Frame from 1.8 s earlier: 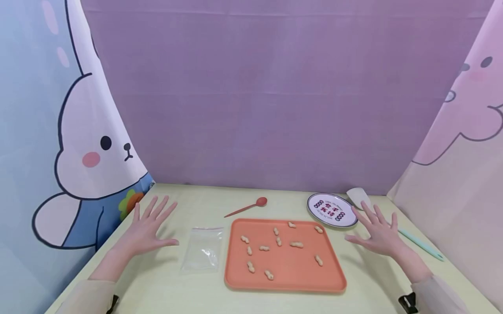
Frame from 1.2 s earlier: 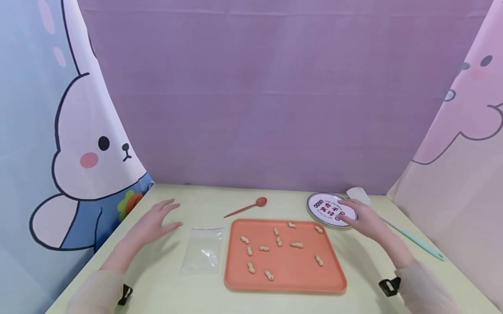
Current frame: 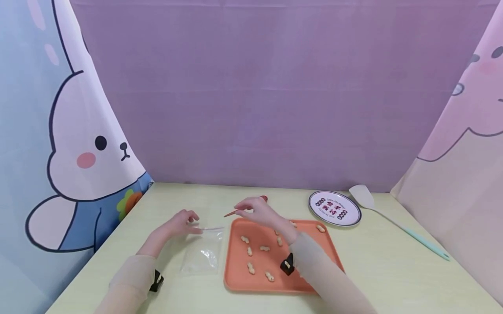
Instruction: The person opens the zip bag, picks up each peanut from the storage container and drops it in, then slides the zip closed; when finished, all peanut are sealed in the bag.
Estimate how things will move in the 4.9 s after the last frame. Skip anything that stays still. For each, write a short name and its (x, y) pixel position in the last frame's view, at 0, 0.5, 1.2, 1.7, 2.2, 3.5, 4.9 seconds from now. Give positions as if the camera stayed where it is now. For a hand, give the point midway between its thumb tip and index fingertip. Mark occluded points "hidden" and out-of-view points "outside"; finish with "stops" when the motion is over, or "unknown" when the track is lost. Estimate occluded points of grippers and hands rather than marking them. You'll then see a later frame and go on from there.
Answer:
clear plastic zip bag: (203, 250) (207, 250) (202, 249) (208, 244) (207, 244) (215, 228) (216, 222)
left hand: (197, 228) (194, 235) (205, 220) (211, 217) (213, 218) (205, 223) (204, 217)
right hand: (233, 211) (220, 222) (216, 225) (218, 220) (217, 219) (227, 212) (230, 209)

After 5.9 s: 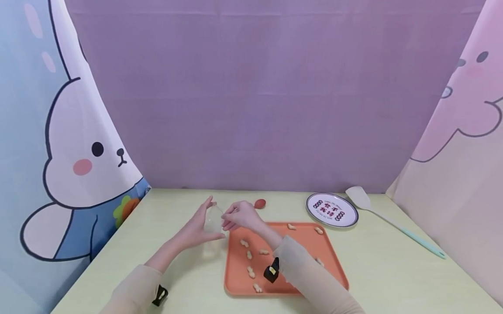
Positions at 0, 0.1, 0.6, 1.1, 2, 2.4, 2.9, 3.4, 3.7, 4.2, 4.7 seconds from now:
peanut in shell: hidden hidden hidden hidden (296, 246) (296, 246) (297, 247) (295, 249) (297, 247) (285, 225) (252, 214)
right hand: (220, 219) (221, 219) (221, 218) (224, 216) (285, 227) (296, 240) (297, 249) (297, 251) (298, 249) (285, 227) (254, 216)

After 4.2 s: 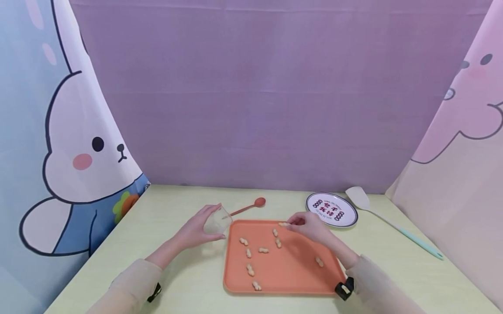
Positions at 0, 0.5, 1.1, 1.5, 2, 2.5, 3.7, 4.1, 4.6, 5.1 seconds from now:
peanut in shell: (284, 224) (252, 213) (226, 218) (226, 219) hidden hidden hidden hidden hidden hidden
right hand: (285, 226) (254, 214) (227, 218) (226, 218) (242, 216) (277, 213) (315, 230) (313, 233) (312, 235) (310, 238)

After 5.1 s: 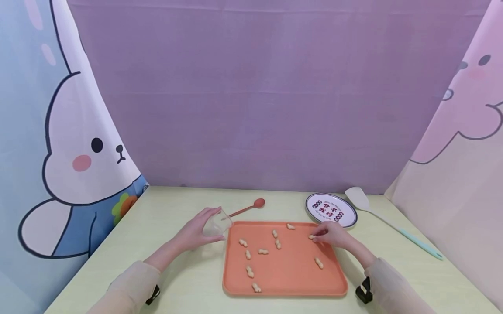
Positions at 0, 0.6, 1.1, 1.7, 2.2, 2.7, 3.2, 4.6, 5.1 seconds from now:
peanut in shell: (314, 236) (311, 234) (280, 214) (234, 215) (225, 219) hidden hidden hidden hidden
right hand: (310, 238) (308, 234) (277, 215) (234, 216) (224, 220) (231, 220) (267, 221) (311, 260) (312, 261)

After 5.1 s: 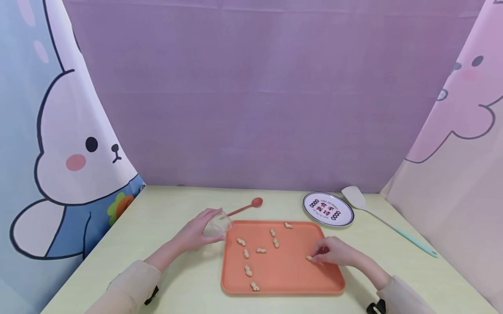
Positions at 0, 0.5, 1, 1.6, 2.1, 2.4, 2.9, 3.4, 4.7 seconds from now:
peanut in shell: (311, 258) (311, 256) (298, 236) (259, 226) (234, 225) (226, 225) hidden hidden hidden
right hand: (311, 260) (311, 258) (296, 238) (257, 227) (233, 223) (226, 223) (235, 219) (267, 212) (285, 230)

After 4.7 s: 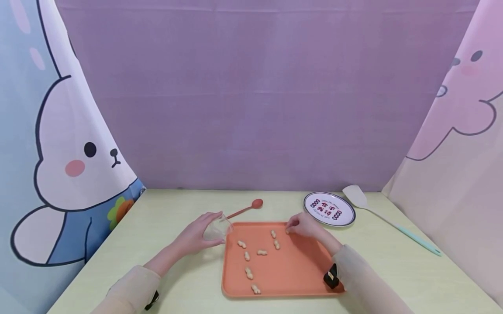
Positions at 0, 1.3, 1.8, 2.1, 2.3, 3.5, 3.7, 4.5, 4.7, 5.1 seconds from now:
peanut in shell: (288, 229) (288, 230) (275, 223) (255, 220) (242, 221) hidden hidden hidden hidden hidden
right hand: (286, 231) (287, 229) (273, 222) (253, 220) (242, 220) (239, 220) (250, 219) (271, 233) (271, 235) (272, 238)

